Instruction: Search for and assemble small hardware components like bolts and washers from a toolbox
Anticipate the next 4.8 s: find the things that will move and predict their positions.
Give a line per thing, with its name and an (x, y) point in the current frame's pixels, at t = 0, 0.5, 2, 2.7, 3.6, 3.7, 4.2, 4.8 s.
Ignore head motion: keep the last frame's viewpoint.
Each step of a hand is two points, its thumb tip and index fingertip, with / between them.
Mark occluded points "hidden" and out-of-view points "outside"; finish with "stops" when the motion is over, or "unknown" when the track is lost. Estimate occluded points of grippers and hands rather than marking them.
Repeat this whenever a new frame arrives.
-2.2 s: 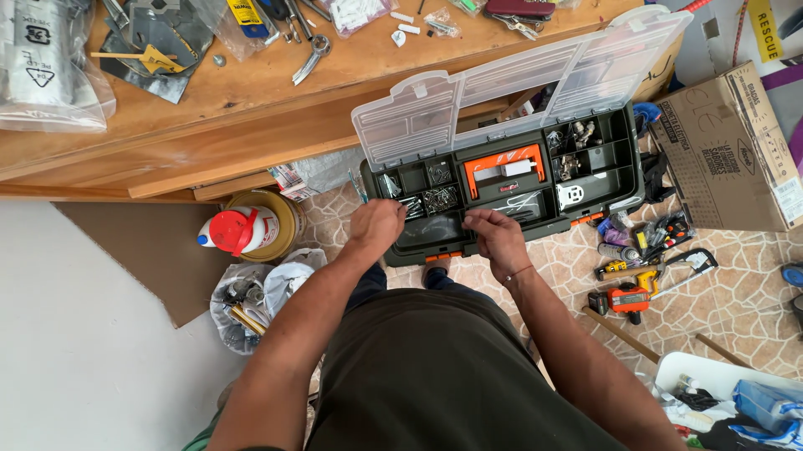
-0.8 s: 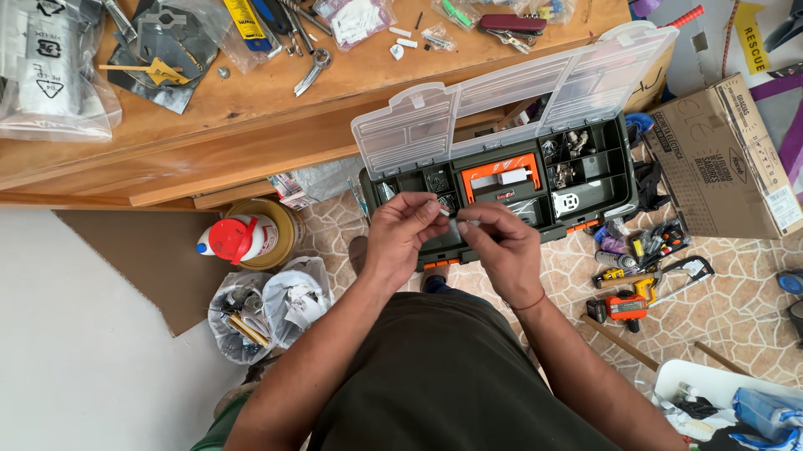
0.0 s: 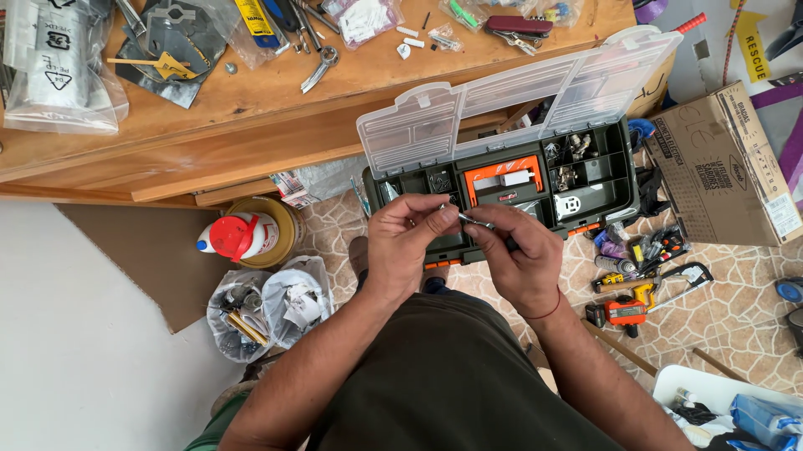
silver bolt: (481, 223) (473, 214) (472, 214) (479, 218) (471, 219) (469, 222) (467, 229) (468, 234)
left hand: (454, 213)/(445, 198) (459, 215)/(451, 195) (459, 211)/(452, 195) (460, 215)/(462, 201) (459, 211)/(463, 204) (458, 213)/(463, 206) (451, 216)/(457, 211) (454, 219)/(456, 229)
right hand: (467, 223)/(471, 211) (485, 210)/(480, 200) (489, 204)/(462, 229) (491, 197)/(473, 241) (475, 217)/(467, 228) (480, 214)/(464, 243) (467, 230)/(461, 239) (461, 237)/(469, 229)

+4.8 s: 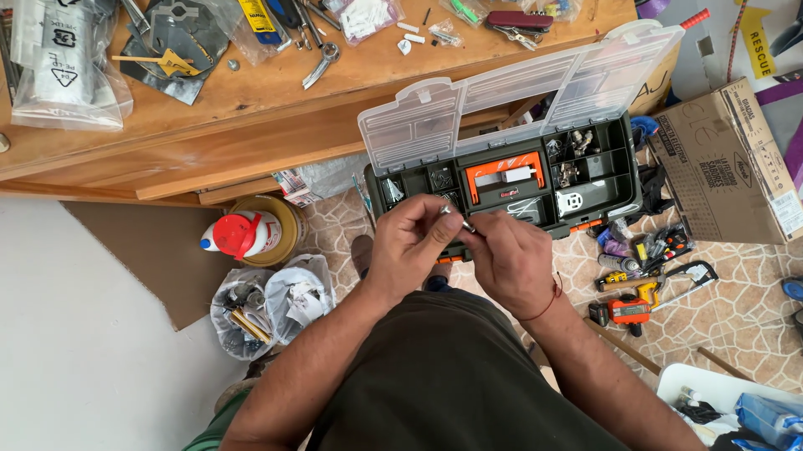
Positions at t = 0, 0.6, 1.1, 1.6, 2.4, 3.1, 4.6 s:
silver bolt: (469, 228) (459, 221) (463, 221) (467, 225) hidden hidden (462, 245)
left hand: (455, 212)/(457, 223) (445, 205)/(447, 230) (449, 200)/(448, 226) (453, 206)/(449, 231) (458, 215)/(448, 237) (458, 216)/(448, 240) (461, 197)/(461, 254)
right hand: (462, 232)/(470, 223) (466, 222)/(461, 245) (464, 222)/(468, 231) (463, 225)/(463, 233) (474, 221)/(463, 242) (479, 219)/(470, 251) (463, 248)/(464, 229)

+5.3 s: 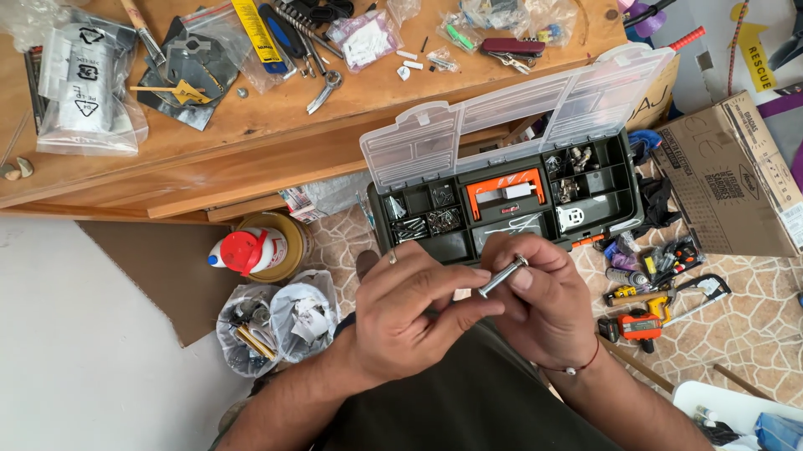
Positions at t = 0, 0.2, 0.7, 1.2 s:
silver bolt: (514, 266) (509, 261) (495, 263) (514, 279)
left hand: (499, 302)/(480, 273) (493, 294)/(482, 276) (485, 280)/(483, 270) (494, 296)/(484, 274)
right hand: (515, 273)/(501, 264) (513, 271)/(496, 272) (499, 268)/(490, 282) (507, 293)/(506, 275)

